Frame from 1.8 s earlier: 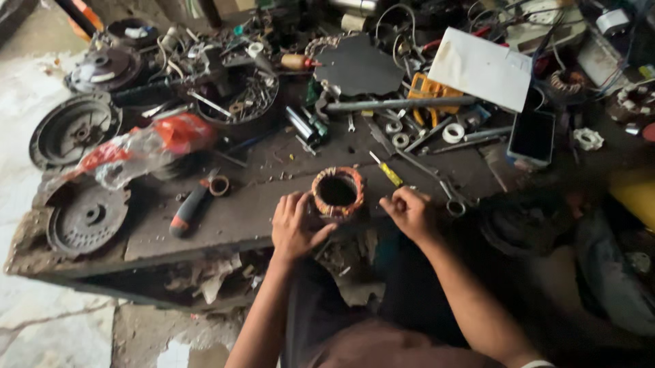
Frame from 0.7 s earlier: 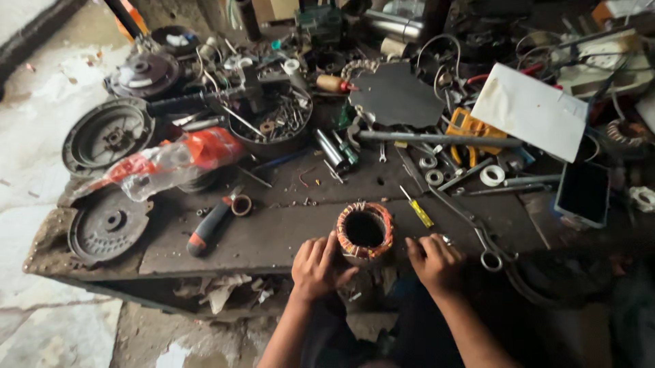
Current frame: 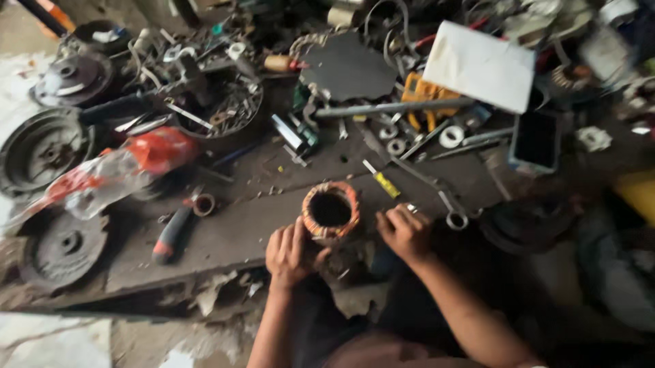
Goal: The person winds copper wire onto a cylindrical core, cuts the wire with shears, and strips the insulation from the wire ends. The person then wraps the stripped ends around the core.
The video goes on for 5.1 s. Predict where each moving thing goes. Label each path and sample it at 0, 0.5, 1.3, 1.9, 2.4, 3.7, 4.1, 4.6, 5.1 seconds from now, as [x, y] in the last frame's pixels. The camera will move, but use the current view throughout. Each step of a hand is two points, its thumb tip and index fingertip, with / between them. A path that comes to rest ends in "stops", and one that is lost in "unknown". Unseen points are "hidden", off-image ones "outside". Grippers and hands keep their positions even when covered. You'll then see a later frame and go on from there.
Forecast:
small bent wire scrap: hidden hidden hidden hidden [250, 164] [270, 191] [235, 181] [216, 183] [196, 185]
left hand: [328, 246]/[299, 219] [318, 245]/[292, 226] [253, 189]/[245, 184] [227, 139]/[235, 143] [224, 192]/[221, 201] [234, 188]/[232, 185] [220, 201]/[221, 192] [223, 201]/[219, 196] [245, 199]/[246, 185]

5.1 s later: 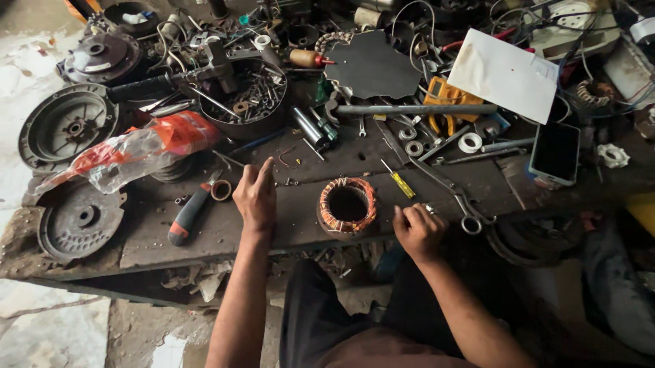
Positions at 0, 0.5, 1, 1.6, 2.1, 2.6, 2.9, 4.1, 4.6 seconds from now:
small bent wire scrap: [220, 156] [222, 152] [258, 152] [243, 154] stops
left hand: [269, 173]/[272, 159] [272, 174]/[273, 158] [283, 174]/[278, 167] outside outside outside outside outside [354, 228]/[328, 188]
right hand: [398, 206]/[407, 219] [398, 206]/[409, 219] [399, 208]/[409, 221] [390, 202]/[401, 218] [391, 199]/[401, 214] [389, 198]/[399, 211] [389, 199]/[399, 212] [386, 202]/[396, 216] [380, 199]/[385, 200]

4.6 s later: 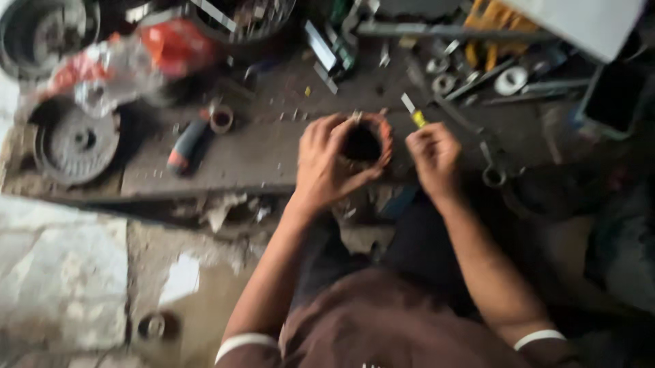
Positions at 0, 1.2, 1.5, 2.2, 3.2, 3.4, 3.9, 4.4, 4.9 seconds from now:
copper-wound cylindrical stator core: [363, 143] [367, 149] [367, 145] [357, 156] [352, 149] [352, 150] [355, 142] [358, 150] [358, 149]
left hand: [381, 172]/[357, 123] [376, 192]/[342, 123] [371, 184]/[349, 126] [371, 196]/[345, 134] [322, 147]/[318, 131] [322, 148]/[317, 130] [323, 147]/[317, 131] [329, 161]/[319, 135] [327, 159]/[317, 131]
right hand: [411, 137]/[415, 137] [376, 193]/[394, 122] [370, 190]/[394, 117] [376, 164]/[387, 130] [381, 161]/[385, 137] [377, 163]/[380, 141] [376, 155]/[381, 137] [380, 160]/[384, 141] [382, 153]/[381, 134]

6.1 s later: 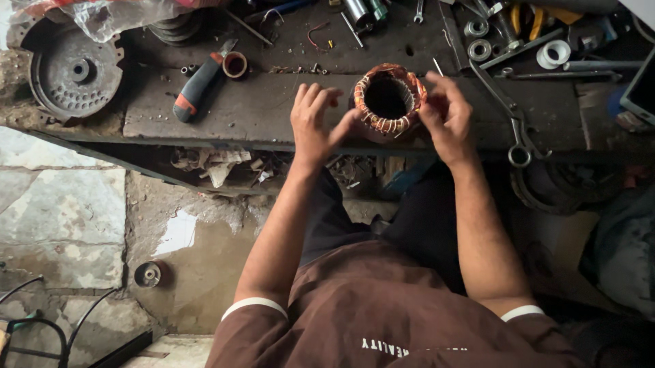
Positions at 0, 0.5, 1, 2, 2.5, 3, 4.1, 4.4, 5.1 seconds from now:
copper-wound cylindrical stator core: [388, 102] [385, 102] [412, 77] [375, 108] stops
spool of copper wire: hidden hidden hidden hidden hidden hidden [411, 246] [400, 238] [405, 219]
left hand: [362, 111]/[339, 96] [357, 110]/[330, 79] [356, 113]/[331, 82] [368, 123]/[343, 90] [379, 123]/[351, 94] [377, 128]/[350, 97] [399, 256]/[401, 209] [389, 246]/[384, 199] [394, 221]/[384, 180]
right hand: [421, 111]/[429, 74] [366, 143]/[415, 72] [408, 100]/[435, 77] outside unknown

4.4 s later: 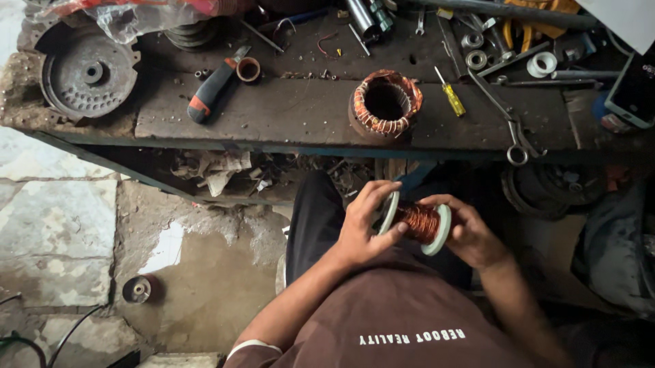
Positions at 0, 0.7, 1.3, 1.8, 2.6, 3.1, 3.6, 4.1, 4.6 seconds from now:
spool of copper wire: [414, 222] [420, 202] [385, 175] [387, 170] [384, 170] [406, 189] [408, 195] [412, 197] [409, 186]
left hand: [406, 228]/[399, 184] [409, 205]/[399, 168] [369, 168]/[362, 146] [352, 164]/[366, 149] [368, 177]/[370, 161] [395, 193]/[420, 199] [388, 189]/[408, 185] [391, 187]/[403, 181] [398, 187]/[389, 163]
right hand: [459, 229]/[424, 203] [424, 223]/[421, 188] [416, 206]/[406, 191] [402, 201]/[404, 177] [417, 199]/[414, 197] [455, 224]/[444, 211] [430, 212]/[426, 201] [421, 218]/[426, 212] [421, 213]/[426, 204]

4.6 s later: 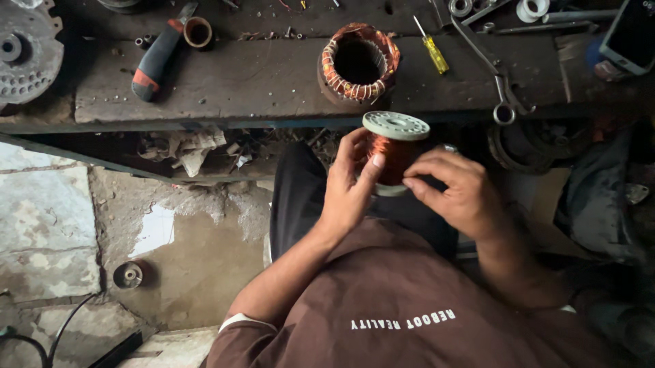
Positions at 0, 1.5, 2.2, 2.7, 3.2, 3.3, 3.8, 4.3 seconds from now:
spool of copper wire: [393, 153] [394, 152] [415, 150] [416, 153] [420, 153] [419, 152] [419, 144] [421, 144]
left hand: [381, 156]/[372, 129] [395, 180]/[389, 129] [415, 200]/[419, 183] [407, 210]/[429, 201] [410, 213]/[418, 178] [409, 212]/[419, 180] [408, 186]/[417, 167] [411, 193]/[412, 179]
right hand: [407, 184]/[412, 173] [414, 242]/[447, 135] [409, 179]/[456, 147] [409, 192]/[456, 165] [404, 186]/[462, 161] [401, 188]/[461, 161] [405, 176]/[456, 149] [408, 178]/[464, 141]

